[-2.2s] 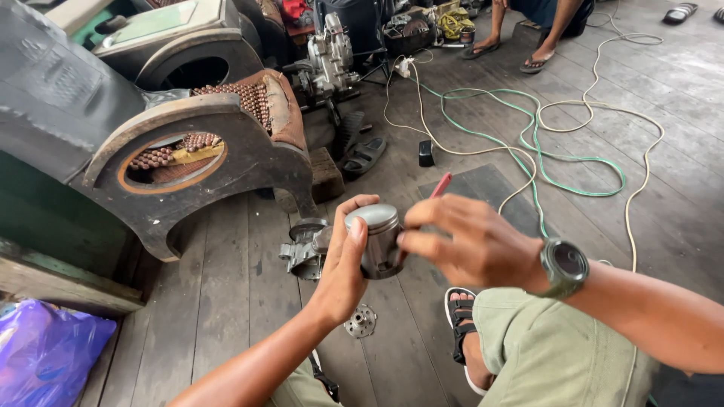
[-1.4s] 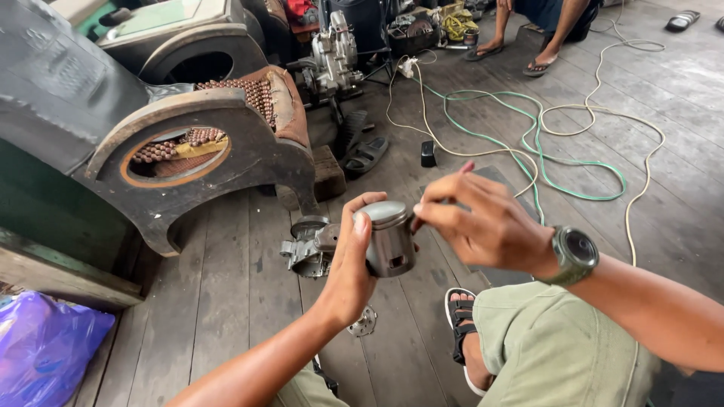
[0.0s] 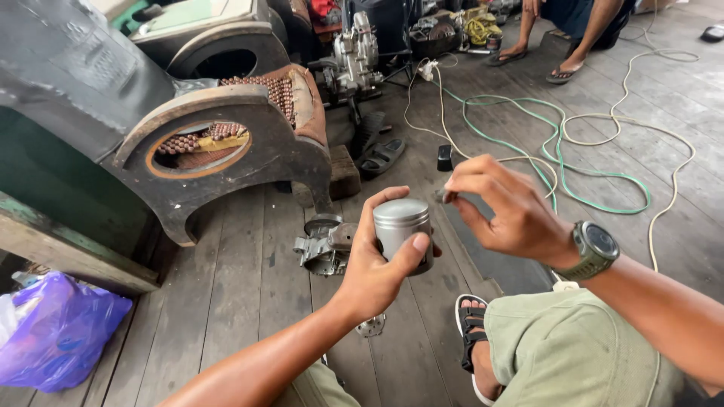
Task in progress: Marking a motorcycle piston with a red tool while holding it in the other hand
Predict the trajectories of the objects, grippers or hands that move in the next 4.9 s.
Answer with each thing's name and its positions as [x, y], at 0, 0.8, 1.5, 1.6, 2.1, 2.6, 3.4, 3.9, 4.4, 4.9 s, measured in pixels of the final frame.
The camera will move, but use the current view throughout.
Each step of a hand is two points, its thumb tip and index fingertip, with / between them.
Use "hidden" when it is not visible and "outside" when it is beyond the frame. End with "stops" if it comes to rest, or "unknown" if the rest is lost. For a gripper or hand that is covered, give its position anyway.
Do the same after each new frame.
silver motorcycle piston: [403, 234] [410, 223] [409, 223] [411, 227] [408, 227] [418, 234] [415, 230] [412, 228] [418, 233] [420, 232]
thin red-handled tool: [452, 190] [460, 200] [466, 176] [467, 171] [463, 184] [474, 191] [469, 182] [475, 192] [478, 176] [480, 175]
left hand: [423, 241]/[407, 194] [425, 232]/[409, 183] [410, 227]/[404, 183] [407, 230]/[405, 186] [421, 238]/[402, 191] [429, 244]/[414, 198] [430, 245]/[409, 194] [427, 238]/[410, 193] [423, 238]/[417, 196] [420, 235]/[418, 193]
right hand: [454, 199]/[449, 187] [451, 230]/[442, 225] [450, 219]/[436, 214] [451, 199]/[442, 195] [448, 220]/[437, 220] [456, 225]/[447, 225] [454, 207]/[448, 207] [455, 223]/[440, 225] [458, 210]/[446, 207] [461, 208]/[451, 205]

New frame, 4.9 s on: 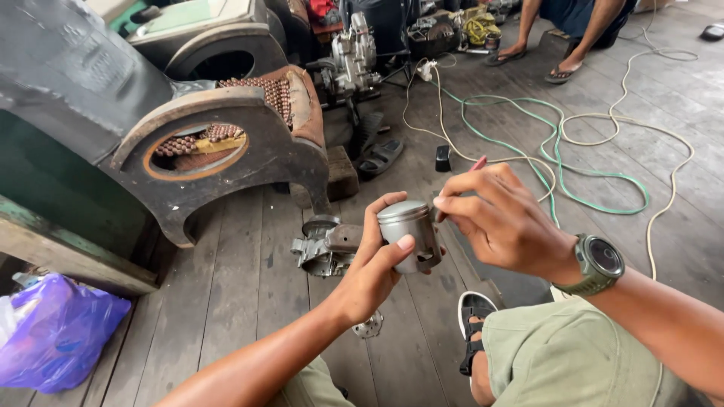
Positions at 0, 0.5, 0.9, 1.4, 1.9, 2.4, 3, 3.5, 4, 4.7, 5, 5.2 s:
thin red-handled tool: [468, 176] [453, 207] [460, 178] [459, 179] [455, 181] [460, 176] [451, 178] [453, 189] [449, 184] [452, 193] [454, 192] [447, 184]
left hand: [408, 237]/[408, 195] [394, 224]/[404, 192] [385, 216]/[402, 190] [385, 219]/[401, 190] [385, 217]/[400, 191] [382, 214]/[399, 187] [378, 211]/[397, 187] [373, 209]/[396, 187] [374, 214]/[397, 190] [368, 212]/[394, 187] [367, 212]/[391, 188] [373, 216]/[398, 191]
right hand: [450, 209]/[440, 207] [441, 231]/[433, 228] [444, 210]/[436, 208] [447, 225]/[434, 224] [441, 225]/[426, 222] [444, 212]/[431, 203] [442, 212]/[433, 209] [438, 233]/[428, 233] [442, 225]/[431, 224] [441, 242]/[424, 245] [441, 241]/[423, 245] [440, 219]/[428, 219]

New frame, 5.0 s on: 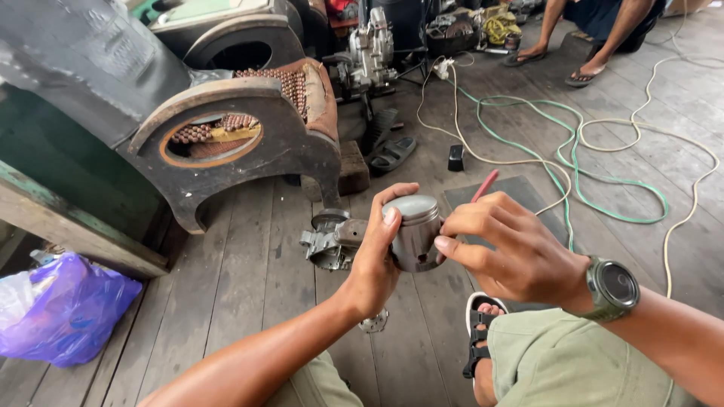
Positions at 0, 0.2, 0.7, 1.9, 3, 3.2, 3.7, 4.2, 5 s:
thin red-handled tool: [476, 197] [470, 188] [474, 188] [474, 189] [468, 196] [471, 187] [472, 183] [469, 194] [463, 219]
left hand: [386, 212]/[410, 188] [392, 216]/[417, 192] [389, 213]/[415, 188] [395, 212]/[420, 190] [392, 215]/[413, 188] [398, 218]/[419, 191] stops
right hand: [460, 245]/[442, 248] [460, 223]/[448, 222] [461, 226]/[449, 226] [458, 226]/[447, 224] [454, 241]/[441, 242] [461, 224]/[450, 223] [466, 222]/[454, 213] [459, 238]/[443, 232] [449, 244]/[445, 235]

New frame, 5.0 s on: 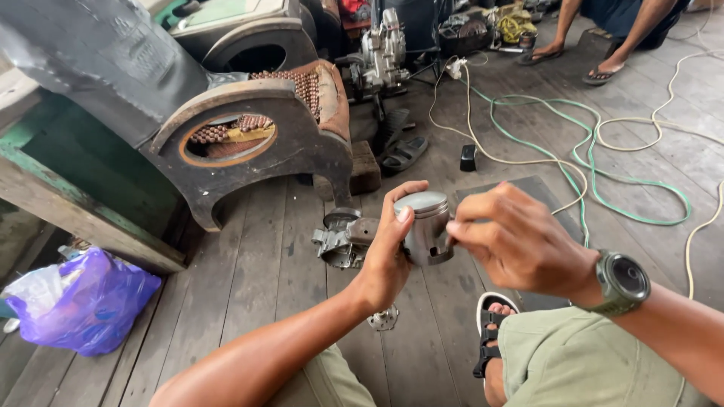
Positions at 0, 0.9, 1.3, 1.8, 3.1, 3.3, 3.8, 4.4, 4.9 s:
thin red-handled tool: [472, 215] [486, 190] [465, 206] [461, 193] [457, 216] [456, 224] [476, 213] [478, 213] [485, 201]
left hand: [408, 210]/[425, 190] [404, 210]/[426, 185] [403, 212]/[425, 185] [410, 217]/[426, 184] [402, 218]/[421, 187] [403, 217]/[423, 187] [394, 217]/[410, 188] [394, 220]/[413, 189] [401, 222]/[422, 192]
right hand: [457, 240]/[454, 230] [462, 226]/[455, 223] [468, 216]/[465, 211] [465, 228]/[462, 222] [460, 224]/[457, 216] [458, 229]/[452, 225] [455, 246]/[448, 243] [466, 248]/[447, 249] [475, 223]/[455, 222]

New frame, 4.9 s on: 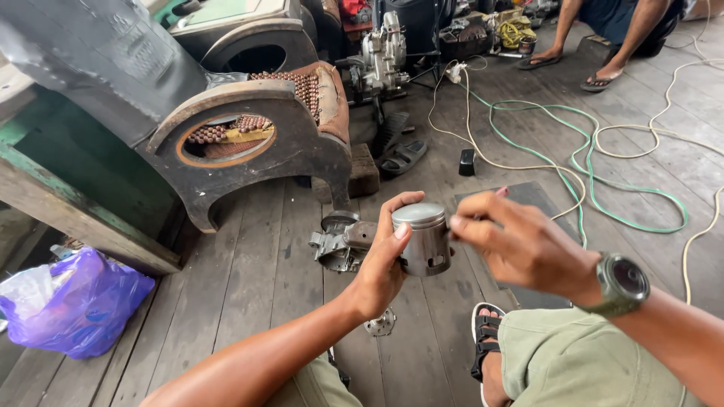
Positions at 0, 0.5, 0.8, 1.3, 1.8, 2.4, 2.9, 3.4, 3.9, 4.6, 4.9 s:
thin red-handled tool: [485, 207] [483, 208] [485, 203] [484, 210] [489, 201] [487, 201] [486, 210] [492, 193] [485, 202] [494, 194] [494, 193]
left hand: [401, 227]/[421, 197] [399, 226]/[420, 196] [400, 226]/[421, 195] [398, 225]/[414, 195] [401, 230]/[416, 193] [407, 232]/[417, 194] [407, 239]/[415, 194] [405, 237]/[415, 192] [431, 262]/[413, 189] [442, 267]/[416, 188] [442, 264]/[410, 182]
right hand: [475, 229]/[455, 228] [473, 229]/[457, 229] [472, 230]/[453, 230] [463, 246]/[446, 249] [473, 225]/[459, 223] [473, 226]/[453, 224] [468, 243]/[445, 239] [477, 215]/[456, 209] [479, 242]/[446, 240] [474, 234]/[449, 228] [474, 233]/[447, 229]

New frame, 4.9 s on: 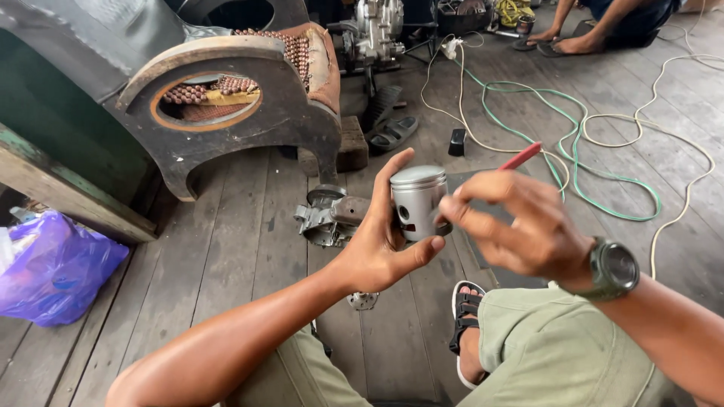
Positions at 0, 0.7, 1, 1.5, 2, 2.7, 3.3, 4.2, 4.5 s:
silver motorcycle piston: [420, 202] [419, 193] [414, 189] [412, 189] [407, 198] [411, 206] [415, 210] stops
thin red-handled tool: [500, 171] [506, 172] [507, 168] [491, 173] [495, 173] [483, 192] [482, 186] [493, 172] [495, 170]
left hand: [440, 242]/[411, 155] [438, 232]/[407, 151] [440, 233]/[400, 155] [436, 233]/[400, 156] [423, 237]/[396, 154] [439, 242]/[411, 165] [441, 249]/[416, 167] [446, 250]/[418, 170] [455, 254]/[417, 177]
right hand: [475, 211]/[448, 206] [481, 186]/[462, 178] [484, 185]/[465, 182] [482, 209]/[449, 209] [477, 193]/[459, 187] [465, 220]/[448, 212] [468, 217]/[450, 210] [478, 197]/[455, 191] [479, 186]/[457, 184]

